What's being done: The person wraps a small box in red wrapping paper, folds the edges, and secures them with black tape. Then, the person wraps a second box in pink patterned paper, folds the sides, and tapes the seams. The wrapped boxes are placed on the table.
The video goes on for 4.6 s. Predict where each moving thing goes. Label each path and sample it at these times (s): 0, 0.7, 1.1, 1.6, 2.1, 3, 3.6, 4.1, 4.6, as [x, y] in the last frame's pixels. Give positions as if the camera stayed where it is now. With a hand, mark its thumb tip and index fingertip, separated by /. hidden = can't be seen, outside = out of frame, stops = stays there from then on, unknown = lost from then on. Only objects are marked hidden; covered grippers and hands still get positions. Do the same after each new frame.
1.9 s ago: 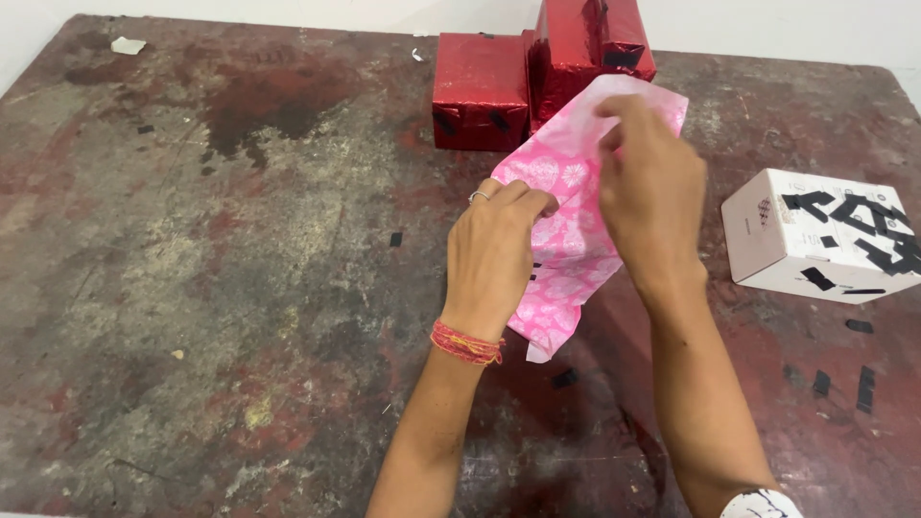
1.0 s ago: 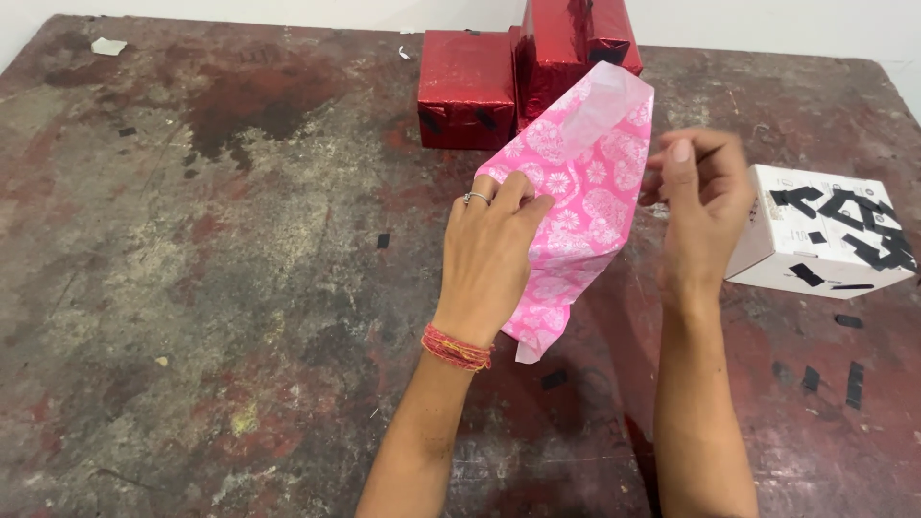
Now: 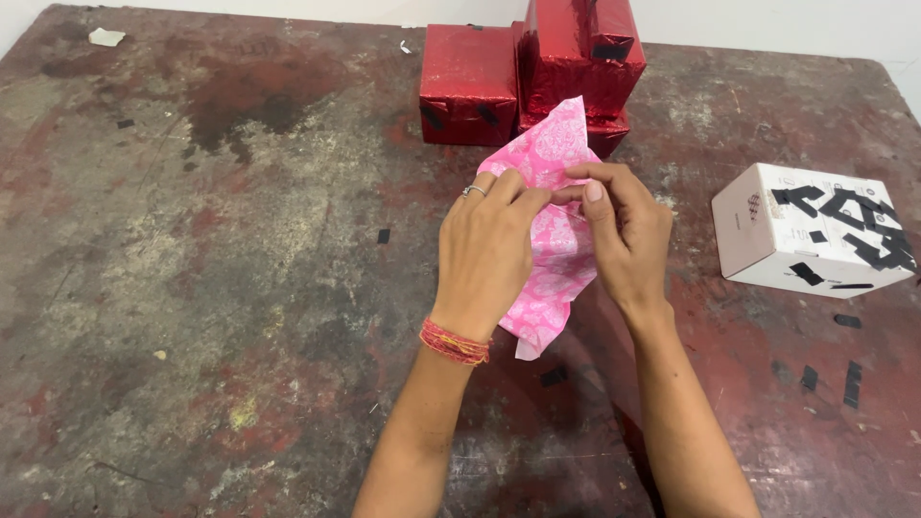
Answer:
left hand: [528, 212]/[543, 197] [527, 219]/[537, 208] [525, 218]/[533, 209] [531, 216]/[531, 210] [530, 218]/[531, 214] [530, 217]/[531, 210] [529, 220]/[535, 210] stops
right hand: [588, 179]/[572, 169] [592, 142]/[558, 99] [575, 128]/[559, 118] [561, 166]/[540, 98] [584, 122]/[549, 84] [557, 128]/[538, 121] [539, 63]/[521, 45] [532, 160]/[512, 140] [546, 192]/[521, 158]

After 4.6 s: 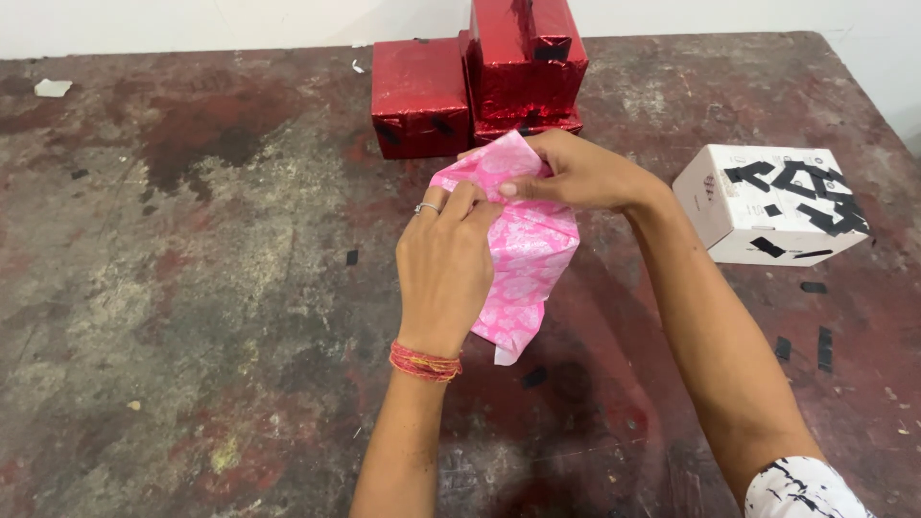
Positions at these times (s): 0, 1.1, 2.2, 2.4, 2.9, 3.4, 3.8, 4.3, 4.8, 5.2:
left hand: [482, 221]/[495, 210] [487, 226]/[496, 210] [489, 236]/[491, 221] [495, 251]/[482, 226] [496, 257]/[459, 149] [492, 255]/[488, 197] [495, 251]/[491, 203] [501, 252]/[494, 220] [504, 260]/[497, 242] [501, 260]/[499, 235]
right hand: [503, 194]/[476, 162] [474, 157]/[467, 145] [519, 223]/[472, 186] [513, 231]/[468, 191] [508, 259]/[466, 213] [537, 278]/[513, 208] [522, 267]/[506, 196] [519, 267]/[514, 222] [518, 264]/[520, 235] [533, 262]/[528, 256]

